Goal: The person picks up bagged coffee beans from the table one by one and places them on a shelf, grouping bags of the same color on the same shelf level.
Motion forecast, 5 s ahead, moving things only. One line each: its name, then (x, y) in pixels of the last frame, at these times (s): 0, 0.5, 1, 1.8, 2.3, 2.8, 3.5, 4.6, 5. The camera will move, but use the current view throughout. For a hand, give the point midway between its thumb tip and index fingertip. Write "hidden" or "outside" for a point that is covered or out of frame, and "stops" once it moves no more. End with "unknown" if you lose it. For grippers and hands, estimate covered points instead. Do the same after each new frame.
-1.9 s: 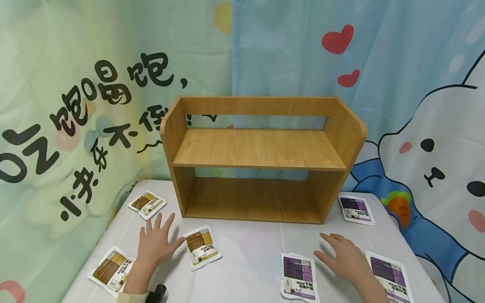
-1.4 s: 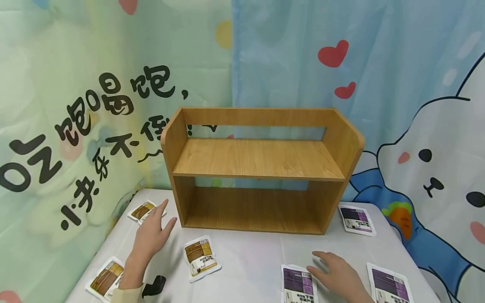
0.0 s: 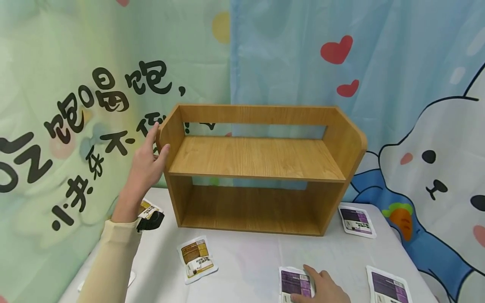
purple and white coffee bag: (296, 286) (293, 284) (290, 282) (264, 229) (242, 184) (227, 154) (215, 148) (211, 153) (212, 153)
left hand: (185, 135) (191, 127) stops

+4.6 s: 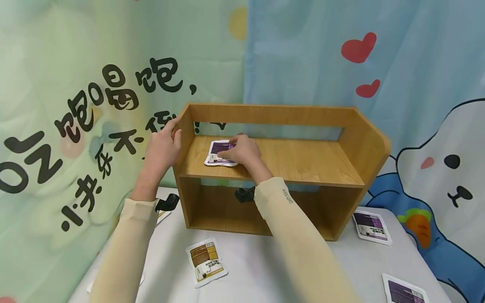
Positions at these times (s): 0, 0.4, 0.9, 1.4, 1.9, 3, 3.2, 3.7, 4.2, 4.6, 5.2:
purple and white coffee bag: (405, 293) (405, 293) (405, 293) (405, 293) (405, 293) (405, 293) hidden hidden hidden (353, 254) (318, 215)
right hand: (242, 149) (242, 150) (242, 148) (264, 158) (318, 199) unknown

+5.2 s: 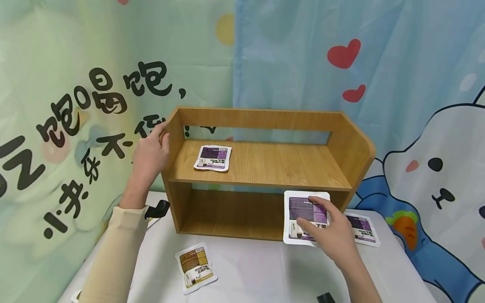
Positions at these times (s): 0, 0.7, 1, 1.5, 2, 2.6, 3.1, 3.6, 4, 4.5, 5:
purple and white coffee bag: (307, 218) (279, 166) (269, 152) (258, 149) (256, 155) stops
right hand: (315, 202) (290, 157) (281, 145) (271, 143) (269, 148) (268, 152) (267, 153) (269, 151) (284, 148) (312, 180) (329, 219)

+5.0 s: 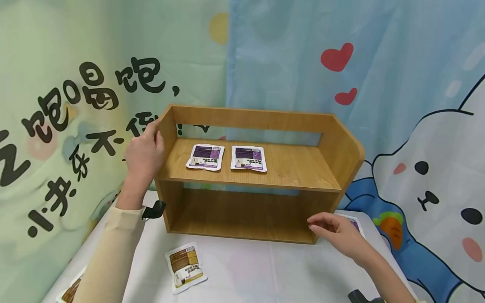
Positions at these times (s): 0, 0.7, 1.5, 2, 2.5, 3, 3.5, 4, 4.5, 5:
purple and white coffee bag: (352, 223) (352, 223) (350, 229) (347, 235) (348, 251) (343, 250) (332, 217) (315, 174) (301, 156) (296, 155)
right hand: (319, 219) (358, 226) (358, 216) (353, 224) (354, 235) (351, 233) (340, 203) (324, 163) (311, 149) (306, 148)

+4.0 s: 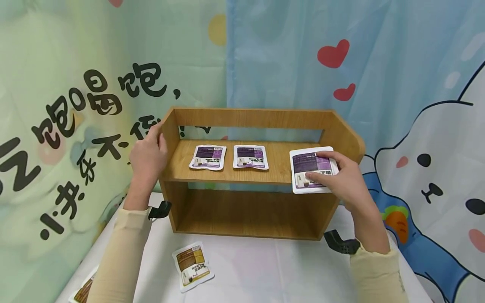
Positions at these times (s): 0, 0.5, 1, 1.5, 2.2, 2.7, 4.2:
purple and white coffee bag: (314, 170) (301, 153) (296, 152) (294, 155) stops
right hand: (325, 159) (312, 145) (306, 145) (303, 149) (303, 152) (303, 152) (361, 129)

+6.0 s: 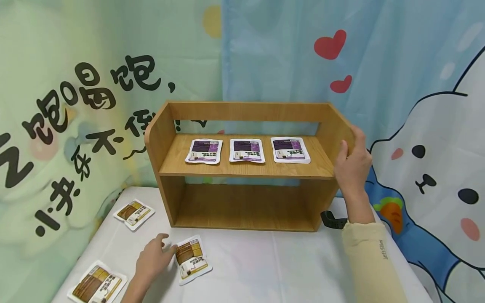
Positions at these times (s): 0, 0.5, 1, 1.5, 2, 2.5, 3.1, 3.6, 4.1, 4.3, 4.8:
yellow and white coffee bag: (192, 259) (191, 258) (192, 256) (195, 252) (200, 235) (203, 210) (204, 200) (205, 198) (203, 201) stops
left hand: (192, 233) (203, 236) (210, 236) (214, 232) (216, 218) (221, 196) (221, 188) (222, 187) (220, 190) stops

